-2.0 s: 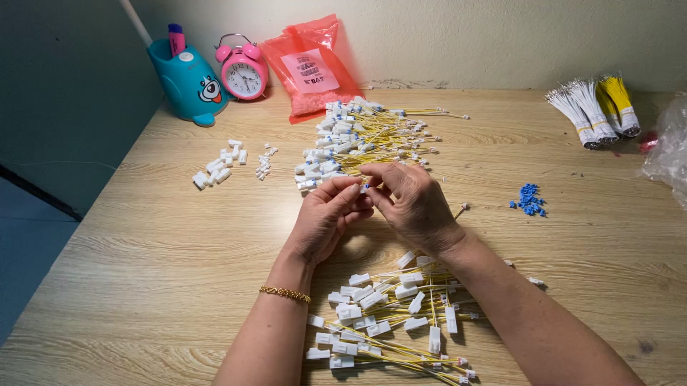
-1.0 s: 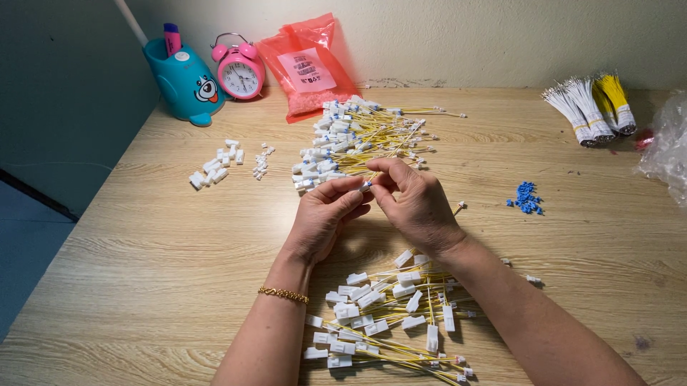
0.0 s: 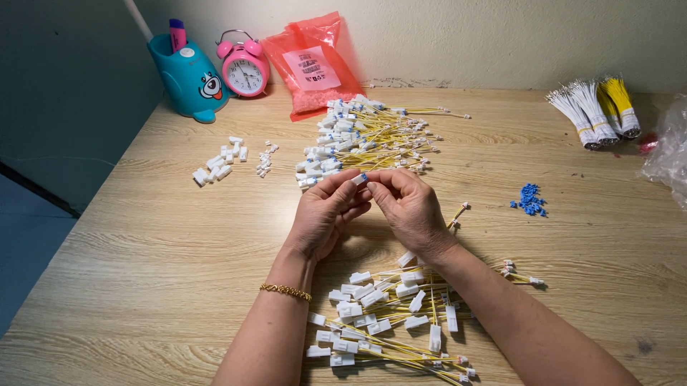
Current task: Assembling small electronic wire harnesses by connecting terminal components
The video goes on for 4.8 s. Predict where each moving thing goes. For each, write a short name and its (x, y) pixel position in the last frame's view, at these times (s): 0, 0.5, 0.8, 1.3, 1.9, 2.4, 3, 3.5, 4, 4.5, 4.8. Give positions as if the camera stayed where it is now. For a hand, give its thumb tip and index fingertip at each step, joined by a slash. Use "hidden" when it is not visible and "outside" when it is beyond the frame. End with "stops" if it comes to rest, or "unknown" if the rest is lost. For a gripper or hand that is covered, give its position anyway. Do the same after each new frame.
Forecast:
yellow wire harness with white connector: (406, 258) (406, 258) (406, 258) (406, 258) (406, 258) (406, 258) (382, 232) (376, 207) (373, 196) (365, 189) (365, 190)
small blue clip: (364, 176) (366, 182) (366, 185) (366, 183) (364, 185) (347, 173) hidden hidden hidden hidden hidden
left hand: (354, 184)/(358, 173) (357, 189)/(359, 175) (358, 191)/(359, 177) (361, 190)/(360, 175) (358, 190)/(358, 175) (342, 178)/(341, 167) (358, 186)/(361, 168) (359, 187)/(361, 169) (374, 199)/(375, 185) (355, 186)/(362, 181) (358, 186)/(364, 179)
right hand: (370, 181)/(367, 177) (370, 187)/(366, 182) (369, 190)/(365, 183) (367, 188)/(364, 180) (367, 192)/(361, 183) (390, 225)/(381, 224) (387, 234)/(395, 228) (386, 206)/(396, 206) (387, 190)/(388, 190) (528, 182)/(518, 175) (514, 199)/(514, 194)

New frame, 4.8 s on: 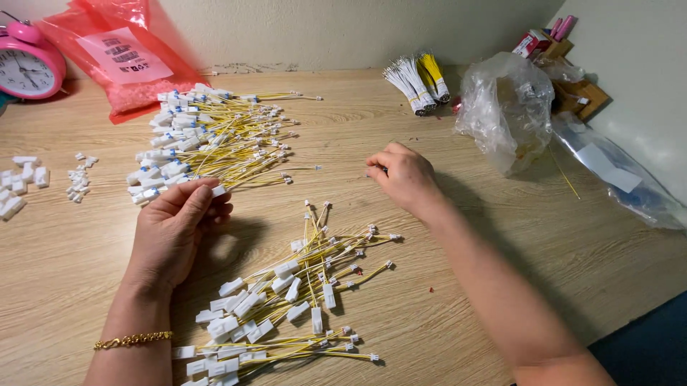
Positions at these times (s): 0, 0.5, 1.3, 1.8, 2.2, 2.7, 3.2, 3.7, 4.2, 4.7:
small blue clip: hidden hidden hidden (226, 189) (225, 187) (221, 187) (217, 187) (217, 186) (218, 187) (212, 181)
right hand: (370, 170)/(370, 166) (365, 169)/(368, 171) (218, 182)/(219, 179) (223, 194)/(221, 176) (221, 194)/(221, 178) (217, 192)/(217, 187) (221, 199)/(210, 191) (221, 198)/(209, 188) (220, 202)/(209, 191) (223, 197)/(205, 182)

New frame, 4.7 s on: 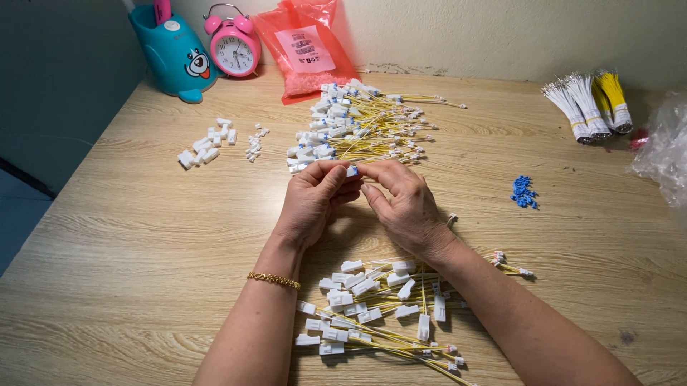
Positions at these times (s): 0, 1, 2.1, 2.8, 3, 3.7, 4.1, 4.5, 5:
yellow wire harness with white connector: (404, 266) (344, 208) (352, 177) (355, 177) (356, 176) (350, 165) (353, 164) (351, 165) (347, 167)
small blue clip: hidden hidden hidden hidden (526, 192) (355, 164) (358, 162) (357, 164) (353, 165)
left hand: (343, 169)/(348, 164) (337, 159)/(346, 154) (355, 182)/(351, 163) (357, 183)/(354, 167) (355, 180)/(356, 167) (349, 174)/(346, 156) (354, 176)/(349, 157) (348, 174)/(344, 157) (343, 171)/(343, 156)
right hand: (362, 185)/(352, 169) (358, 213)/(364, 212) (542, 204)/(537, 198) (537, 215)/(541, 209) (528, 198)/(526, 193) (356, 162)/(359, 160) (360, 160)/(361, 160) (359, 165)/(357, 160) (356, 169)/(351, 160)

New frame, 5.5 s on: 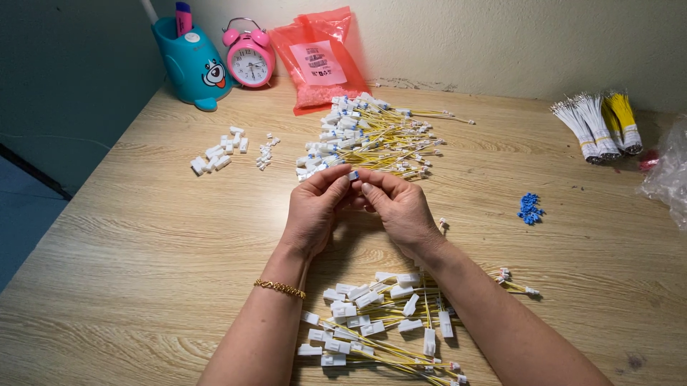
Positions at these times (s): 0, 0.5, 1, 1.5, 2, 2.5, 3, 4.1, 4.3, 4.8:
yellow wire harness with white connector: (353, 176) (354, 179) (354, 176) (356, 180) (367, 190) hidden hidden hidden hidden hidden
yellow wire harness with white connector: hidden hidden hidden hidden (409, 277) (396, 198) (371, 191) (355, 180) stops
left hand: (347, 179)/(349, 166) (351, 180)/(351, 168) (348, 175)/(346, 167) (356, 180)/(355, 166) (358, 184)/(363, 171) (349, 170)/(361, 169) (372, 189)/(373, 176) (351, 182)/(348, 170) (351, 182)/(349, 170) (348, 176)/(347, 167)
right hand: (362, 184)/(357, 170) (362, 186)/(357, 171) (413, 166)/(409, 145) (423, 258)/(417, 252) (406, 284)/(415, 276) (405, 205)/(388, 194) (374, 189)/(368, 190) (518, 212)/(517, 213) (523, 200)/(523, 201) (382, 177)/(377, 169)

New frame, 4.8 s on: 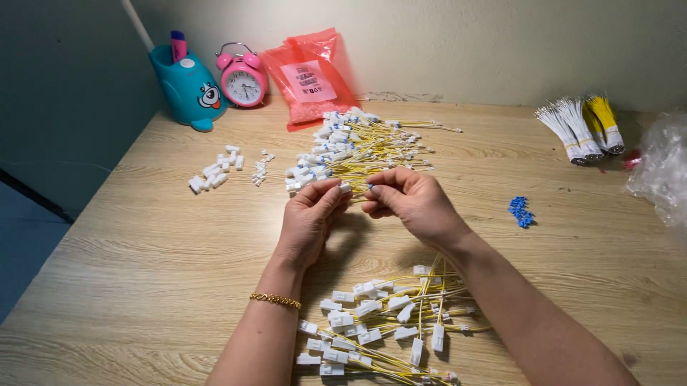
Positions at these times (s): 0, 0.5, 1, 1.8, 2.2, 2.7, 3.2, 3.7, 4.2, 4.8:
yellow wire harness with white connector: hidden hidden hidden hidden hidden hidden (374, 283) (351, 200) (359, 196) (346, 192)
small blue clip: (370, 187) (354, 183) (354, 188) (349, 186) (342, 183) (339, 183) (337, 184) hidden hidden hidden
left hand: (340, 189)/(339, 180) (344, 189)/(342, 179) (341, 186)/(342, 179) (336, 186)/(339, 181) (332, 185)/(336, 176) (333, 185)/(335, 179) (332, 181)/(329, 168) (327, 178)/(341, 172) (350, 198)/(356, 190) (339, 196)/(343, 185)
right hand: (372, 188)/(368, 181) (356, 183)/(355, 180) (352, 194)/(350, 182) (352, 193)/(347, 181) (348, 201)/(343, 177) (348, 209)/(339, 181) (386, 284)/(392, 270) (368, 200)/(370, 201) (373, 195)/(374, 190) (568, 219)/(547, 219)

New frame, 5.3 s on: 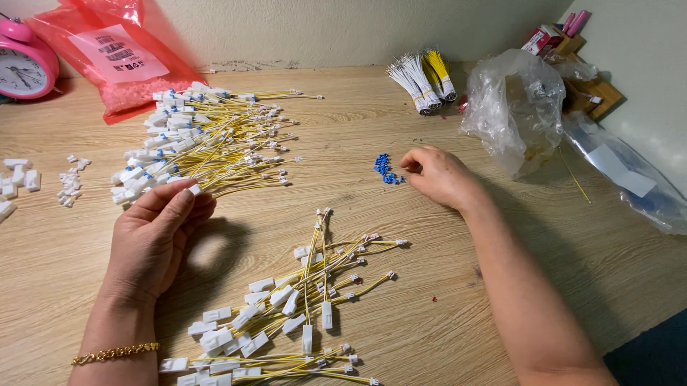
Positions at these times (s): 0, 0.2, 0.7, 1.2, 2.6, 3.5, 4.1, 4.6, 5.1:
yellow wire harness with white connector: (195, 190) (195, 190) (203, 188) (199, 186) (224, 174) (199, 179) (192, 181) (197, 177) (201, 209)
small blue clip: hidden (402, 180) (406, 162) (213, 179) hidden (207, 174) (197, 176) (202, 174) hidden
left hand: (186, 197)/(192, 181) (187, 197)/(192, 181) (199, 191)/(202, 178) (199, 190)/(199, 173) (209, 188)/(209, 173) (195, 183)/(196, 169) (193, 183)/(192, 170) (194, 177)/(187, 164) (166, 270)/(169, 246)
right hand: (406, 176)/(402, 168) (407, 184)/(397, 176) (413, 163)/(409, 158) (215, 173)/(216, 169) (238, 161)/(240, 156) (212, 181)/(205, 170) (203, 189)/(193, 175) (278, 202)/(257, 195) (315, 271)/(316, 264)

